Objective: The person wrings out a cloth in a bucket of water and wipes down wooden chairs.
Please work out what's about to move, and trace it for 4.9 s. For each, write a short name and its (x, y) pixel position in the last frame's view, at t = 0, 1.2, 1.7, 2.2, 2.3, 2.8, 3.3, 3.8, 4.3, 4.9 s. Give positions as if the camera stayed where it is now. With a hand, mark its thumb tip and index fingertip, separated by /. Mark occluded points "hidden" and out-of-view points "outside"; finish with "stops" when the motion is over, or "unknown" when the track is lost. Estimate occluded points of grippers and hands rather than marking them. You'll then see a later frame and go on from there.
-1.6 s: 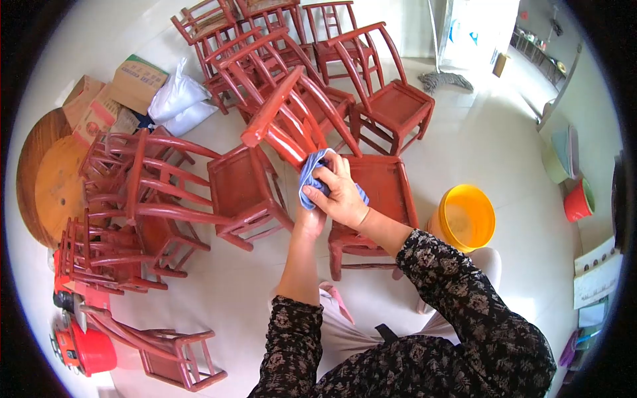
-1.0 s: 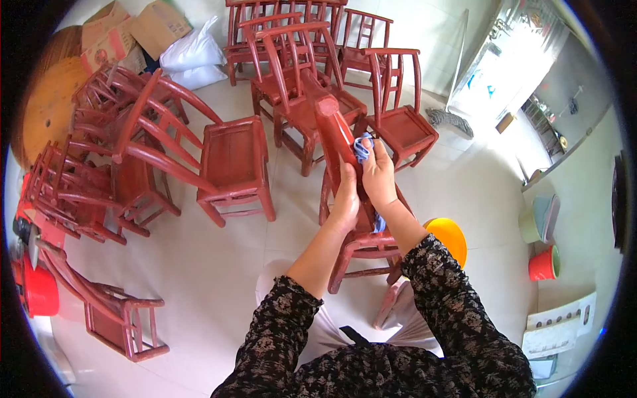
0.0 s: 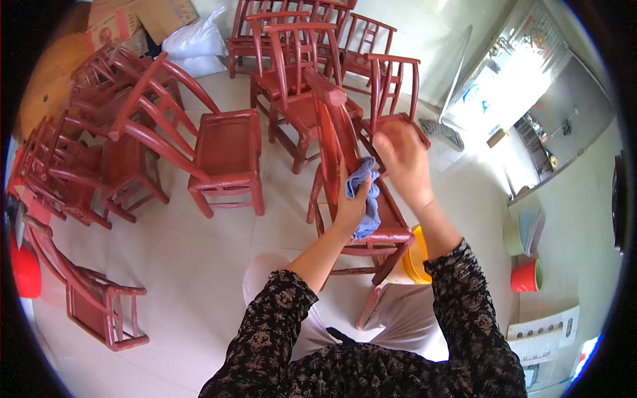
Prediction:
red wooden chair: (346, 177) (368, 217) (410, 237) (425, 227) (426, 225) (428, 217) (425, 215) (425, 213) (427, 210) (434, 232)
blue cloth: (366, 194) (340, 157) (389, 189) (426, 153) (432, 154) (462, 171) (460, 206) (441, 201) (444, 198) (413, 201)
left hand: (370, 179)/(343, 158) (330, 149)/(335, 150) (382, 170)/(386, 168) (443, 160)/(444, 152) (441, 155)/(442, 152) (471, 177)/(473, 172) (471, 214)/(477, 193) (442, 238)/(449, 227) (451, 206)/(452, 196) (410, 202)/(410, 196)
right hand: (372, 144)/(386, 128) (445, 180)/(439, 172) (488, 223)/(482, 214) (493, 251)/(487, 244) (491, 254)/(490, 247) (473, 276)/(476, 272) (477, 277)/(481, 275) stops

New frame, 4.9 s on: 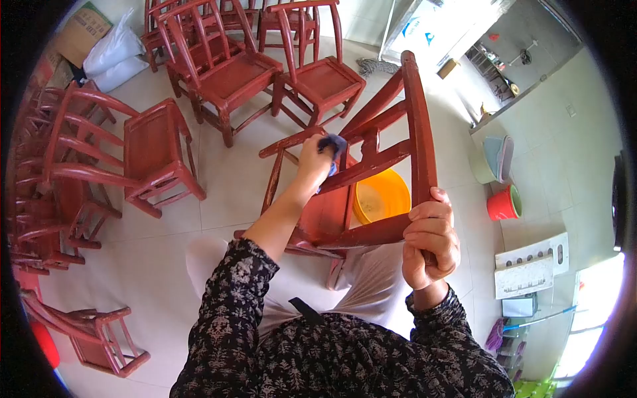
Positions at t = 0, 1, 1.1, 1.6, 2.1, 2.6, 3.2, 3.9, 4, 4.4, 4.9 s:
red wooden chair: (328, 189) (337, 183) (337, 185) (334, 177) (337, 175) (317, 177) (313, 157) (314, 169) (315, 169) (335, 174) (361, 163)
blue cloth: (333, 148) (375, 144) (334, 173) (349, 148) (342, 186) (312, 205) (306, 204) (304, 239) (303, 240) (299, 195) (352, 145)
left hand: (329, 150)/(328, 143) (376, 147)/(382, 140) (373, 152)/(381, 146) (345, 145)/(347, 136) (336, 171)/(340, 164) (304, 192)/(304, 183) (302, 164)/(298, 156) (291, 226)/(285, 222) (287, 223)/(283, 221) (281, 174)/(289, 174) (357, 123)/(358, 127)
right hand: (409, 242)/(412, 238) (408, 243)/(412, 241) (406, 244)/(412, 241) (404, 244)/(411, 245) (404, 245)/(410, 246) (405, 244)/(411, 249) (409, 260)/(416, 263) (407, 244)/(415, 249) (401, 247)/(413, 251) (398, 250)/(406, 252) (402, 249)/(415, 249)

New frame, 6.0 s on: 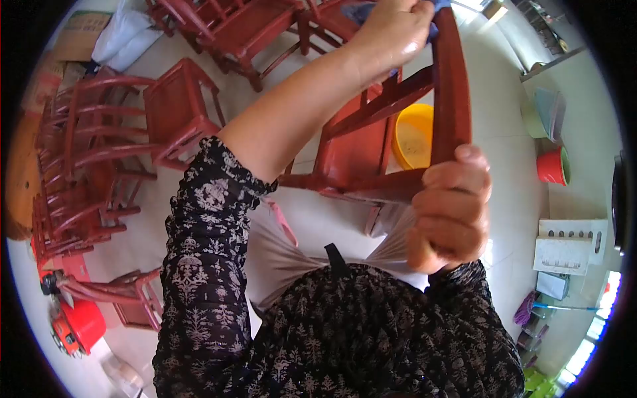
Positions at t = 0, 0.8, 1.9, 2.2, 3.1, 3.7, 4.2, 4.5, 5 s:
red wooden chair: (350, 129) (254, 213) (315, 88) (323, 83) (315, 78) (324, 80) (321, 75) (303, 69) (299, 75)
blue cloth: (366, 14) (244, 188) (263, 88) (257, 79) (366, 103) (326, 150) (309, 128) (296, 135) (379, 79)
left hand: (428, 6)/(430, 24) (223, 163)/(231, 140) (256, 66)/(250, 56) (225, 77)/(263, 63) (295, 65)/(288, 62) (297, 66)/(283, 61) (295, 66)/(288, 60) (291, 65)/(283, 61) (291, 63)/(280, 61)
right hand: (409, 228)/(424, 226) (174, 177)/(190, 157) (263, 101)/(268, 66) (262, 94)/(269, 62) (360, 134)/(358, 112) (326, 178)/(318, 160) (303, 151)/(319, 115) (301, 167)/(296, 140) (388, 97)/(397, 64)

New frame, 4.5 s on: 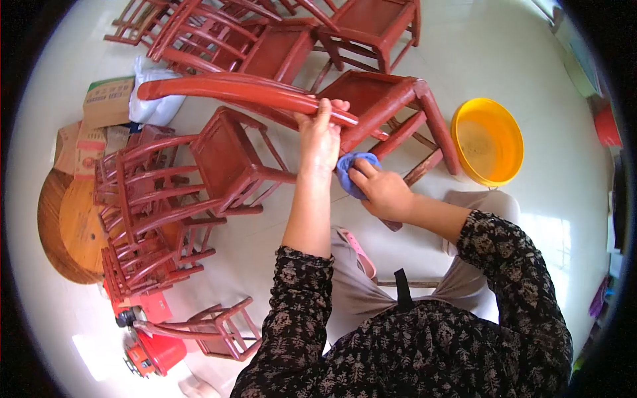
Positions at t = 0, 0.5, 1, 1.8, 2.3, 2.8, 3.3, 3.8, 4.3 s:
red wooden chair: (338, 99) (337, 108) (348, 105) (344, 126) (314, 134) (314, 137) (318, 139) (321, 137) (312, 137)
blue cloth: (352, 169) (420, 90) (439, 114) (412, 175) (405, 136) (392, 97) (374, 127) (372, 92) (408, 132)
left hand: (325, 100)/(316, 96) (323, 99)/(312, 97) (333, 103)/(324, 104) (269, 125)/(274, 141) (262, 136)/(264, 152) (274, 133)/(267, 143) (261, 152)/(256, 166) (262, 151)/(257, 164) (254, 156)/(252, 172)
right hand: (364, 201)/(353, 174) (435, 107)/(433, 67) (440, 94)/(442, 94) (415, 166)/(415, 153) (413, 124)/(407, 116) (392, 90)/(395, 81) (375, 134)/(378, 116) (370, 92)/(370, 78) (406, 123)/(408, 119)

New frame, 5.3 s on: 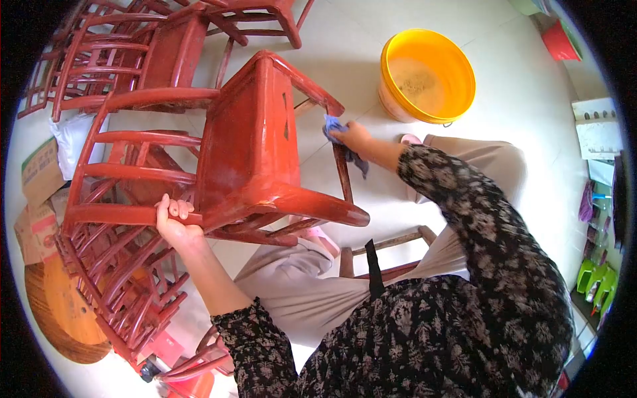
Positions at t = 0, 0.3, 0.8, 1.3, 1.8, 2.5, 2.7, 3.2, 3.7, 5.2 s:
red wooden chair: (221, 154) (222, 153) (226, 155) (222, 149) (220, 149) (220, 148) (222, 148) (223, 147) (226, 142) (231, 137)
blue cloth: (335, 131) (349, 192) (342, 178) (329, 114) (317, 94) (326, 99) (336, 99) (332, 105) (342, 115) (344, 119)
left hand: (163, 194)/(165, 210) (164, 194)/(165, 209) (164, 194)/(164, 206) (164, 194)/(160, 204) (163, 195)/(162, 210) (162, 196)/(162, 207) (162, 196)/(160, 205) (163, 191)/(159, 199) (164, 188)/(160, 195) (165, 185)/(160, 188)
right hand: (330, 137)/(342, 137) (337, 194)/(346, 196) (333, 182)/(345, 187) (328, 119)/(344, 109) (320, 97)/(327, 92) (327, 100)/(327, 91) (335, 94)/(334, 95) (332, 102)/(332, 96) (341, 108)/(339, 106) (341, 113)/(337, 107)

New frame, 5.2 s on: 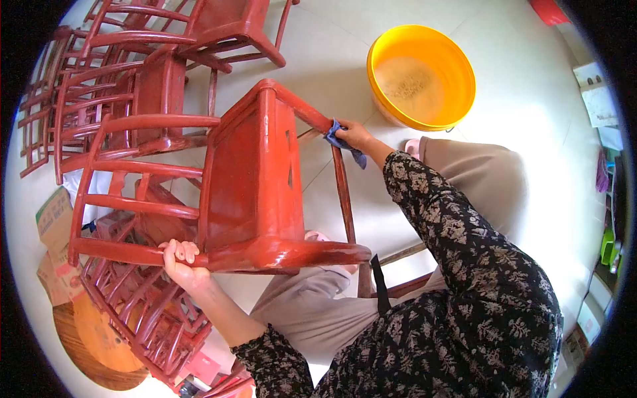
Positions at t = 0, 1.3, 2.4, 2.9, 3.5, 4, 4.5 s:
blue cloth: (336, 136) (335, 135) (335, 136) (364, 142) (327, 132) (331, 134) (347, 146)
right hand: (332, 132)/(328, 125) (329, 131)/(326, 127) (331, 134)/(330, 130) (361, 133)/(366, 128) (330, 129)/(334, 131) (327, 135)/(335, 132) (330, 129)/(329, 124)

